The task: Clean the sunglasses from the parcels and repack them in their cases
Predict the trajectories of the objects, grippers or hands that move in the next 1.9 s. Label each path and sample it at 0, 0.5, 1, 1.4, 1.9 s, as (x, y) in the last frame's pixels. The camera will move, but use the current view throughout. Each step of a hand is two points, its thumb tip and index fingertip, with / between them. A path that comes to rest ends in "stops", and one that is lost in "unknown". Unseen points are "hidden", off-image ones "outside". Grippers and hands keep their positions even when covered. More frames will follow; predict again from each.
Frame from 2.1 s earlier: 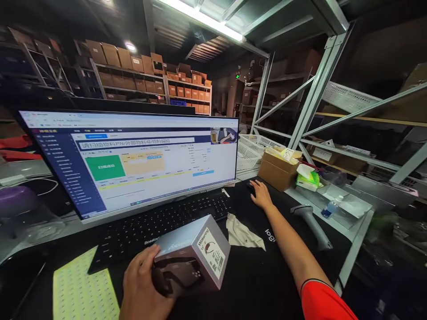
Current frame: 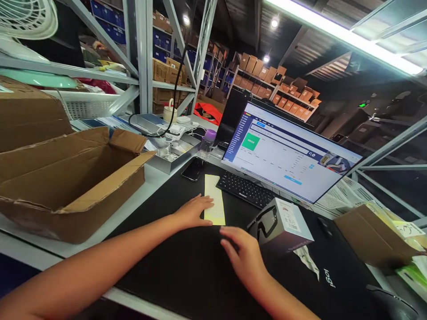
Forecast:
left hand: (212, 222)/(217, 204) (214, 217)/(216, 210) (215, 215)/(215, 213) (215, 216)/(216, 212) (211, 220)/(214, 207)
right hand: (225, 239)/(218, 232) (213, 217)/(212, 210) (212, 215)/(210, 213) (214, 213)/(212, 217) (302, 211)/(297, 212)

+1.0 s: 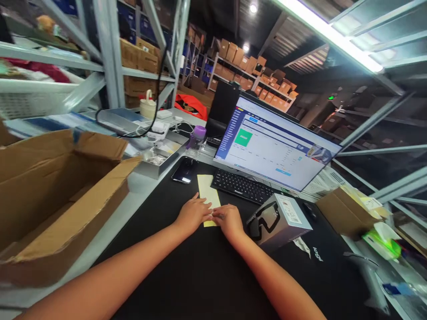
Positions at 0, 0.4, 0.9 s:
right hand: (211, 217)/(209, 216) (213, 215)/(211, 220) (304, 206)/(299, 207)

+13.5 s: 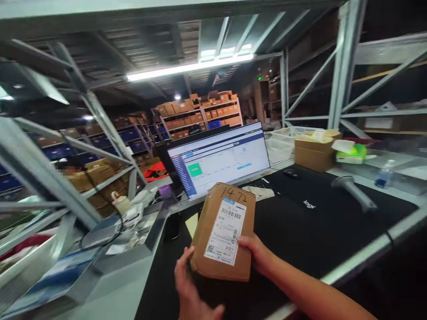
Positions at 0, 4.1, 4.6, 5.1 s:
small taped cardboard parcel: (223, 232) hidden (199, 254) (228, 269)
right hand: (238, 238)/(229, 226) (273, 189)/(275, 187) unknown

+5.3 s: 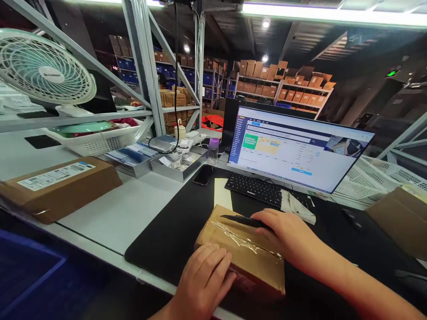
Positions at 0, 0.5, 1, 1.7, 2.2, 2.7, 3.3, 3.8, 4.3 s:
small taped cardboard parcel: (242, 253) (240, 250) (245, 246) (246, 249) (237, 256) (248, 257) (238, 254) (234, 239) (213, 226)
black cutting knife: (244, 220) (240, 231) (329, 265) (262, 212) (264, 212) (287, 223) (289, 252) (311, 237) (289, 258)
left hand: (229, 267)/(232, 257) (228, 268)/(230, 258) (246, 251)/(246, 228) (255, 240)/(241, 245) (231, 302)/(227, 294) (238, 260)/(232, 251) (246, 226)/(246, 216) (237, 206)/(239, 191) (207, 193)/(197, 186)
right hand: (259, 228)/(250, 222) (265, 243)/(256, 240) (361, 278)/(330, 258) (260, 237)/(255, 211) (258, 233)/(257, 210) (295, 234)/(285, 224) (317, 256)/(297, 243) (331, 249)/(318, 234) (315, 271)/(299, 252)

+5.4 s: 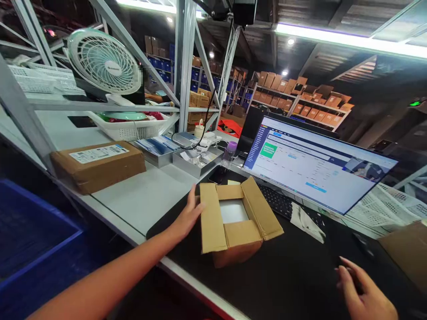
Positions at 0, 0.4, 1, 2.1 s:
small taped cardboard parcel: (235, 222) (232, 223) (226, 219) (233, 229)
left hand: (202, 200)/(196, 181) (200, 206)/(221, 211) (198, 202)/(225, 170) (214, 218)/(225, 193)

